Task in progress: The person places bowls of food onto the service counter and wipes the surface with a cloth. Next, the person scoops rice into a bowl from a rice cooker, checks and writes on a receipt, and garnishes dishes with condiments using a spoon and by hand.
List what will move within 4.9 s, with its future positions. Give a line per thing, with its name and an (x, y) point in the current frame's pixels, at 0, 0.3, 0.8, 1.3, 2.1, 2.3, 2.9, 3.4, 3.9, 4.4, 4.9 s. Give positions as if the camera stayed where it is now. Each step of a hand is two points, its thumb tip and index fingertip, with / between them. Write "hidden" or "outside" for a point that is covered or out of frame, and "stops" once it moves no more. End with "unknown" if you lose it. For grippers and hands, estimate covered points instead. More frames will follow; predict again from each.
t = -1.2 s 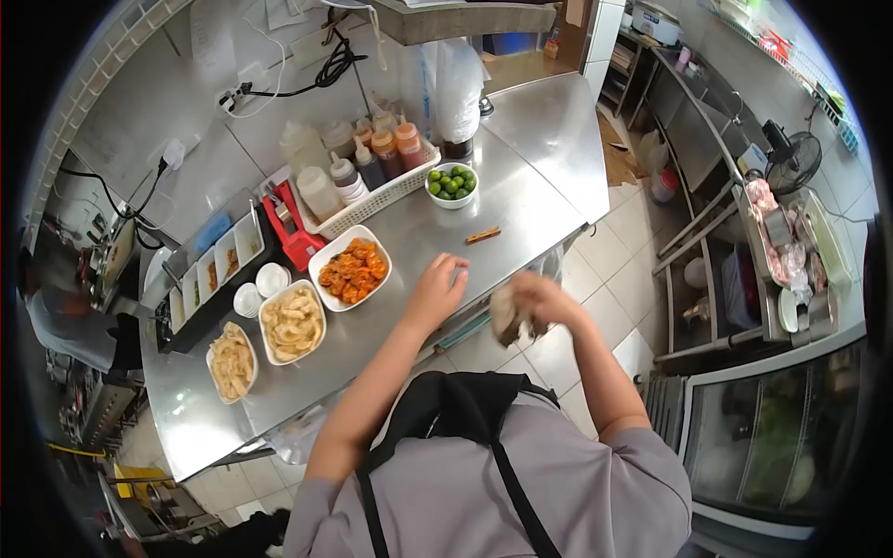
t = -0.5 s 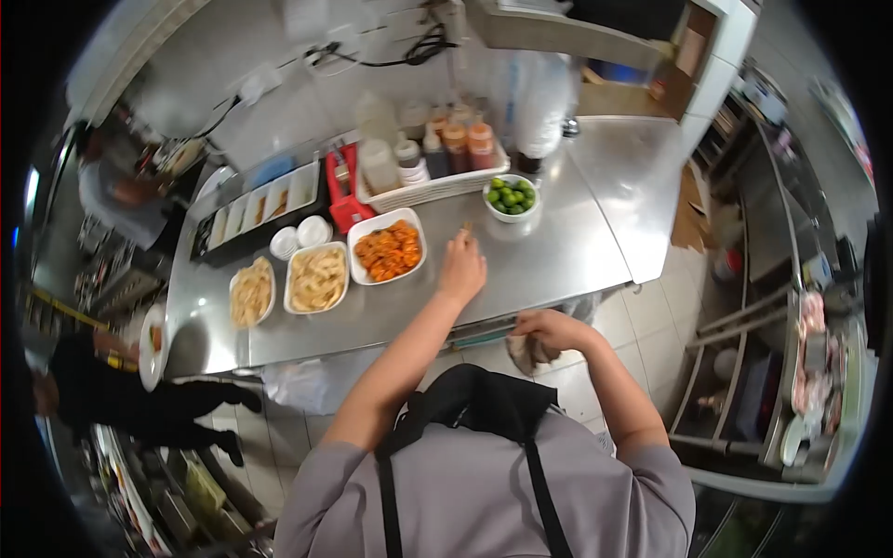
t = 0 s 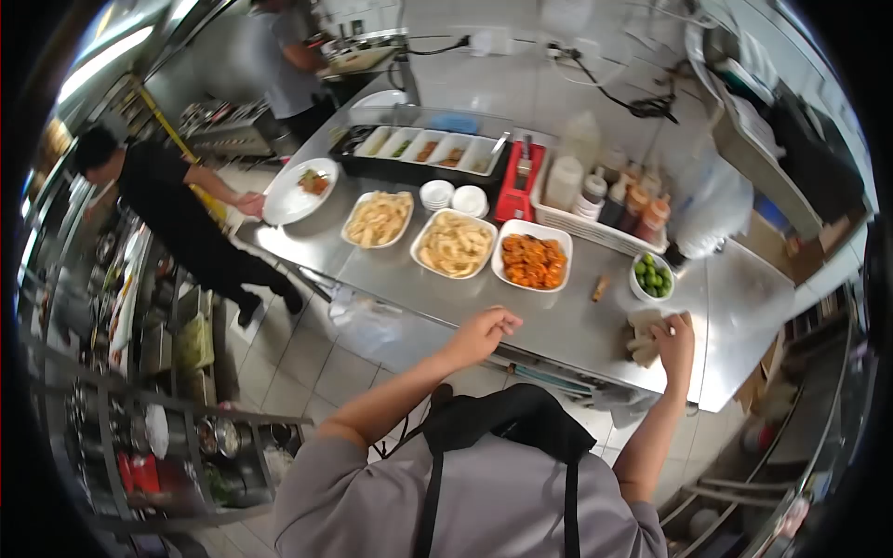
left hand: (501, 329)/(514, 323) (371, 293)/(377, 297) (483, 262)/(499, 268) (707, 396)/(695, 423) (753, 395)/(740, 373) (770, 351)/(743, 332) (729, 487)/(713, 505) (791, 395)/(783, 398) (855, 315)/(850, 297) (868, 281)/(868, 268) (860, 264)/(859, 251)
right hand: (659, 330)/(667, 325) (659, 322)/(665, 325) (640, 337)/(650, 323) (705, 477)/(711, 474) (714, 466)/(714, 466) (726, 447)/(726, 445) (748, 403)/(747, 395) (759, 373)/(755, 374) (774, 406)/(771, 412) (829, 330)/(824, 334) (805, 341)/(803, 344)

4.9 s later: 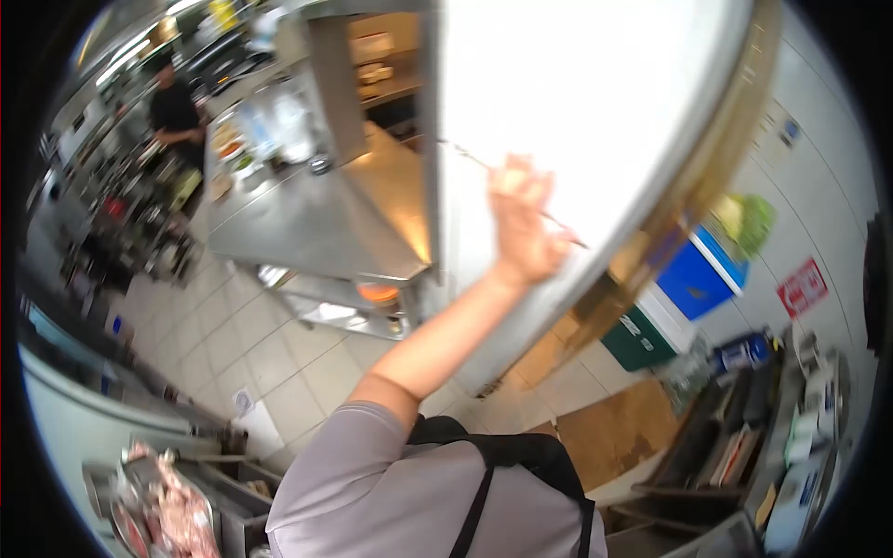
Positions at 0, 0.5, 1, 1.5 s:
left hand: (572, 234)/(545, 172) (272, 225)/(284, 184) (146, 282)/(149, 279) (132, 218)/(137, 217)
right hand: (573, 466)/(574, 471) (321, 322)/(326, 309) (170, 229)/(175, 232) (154, 118)/(152, 109)

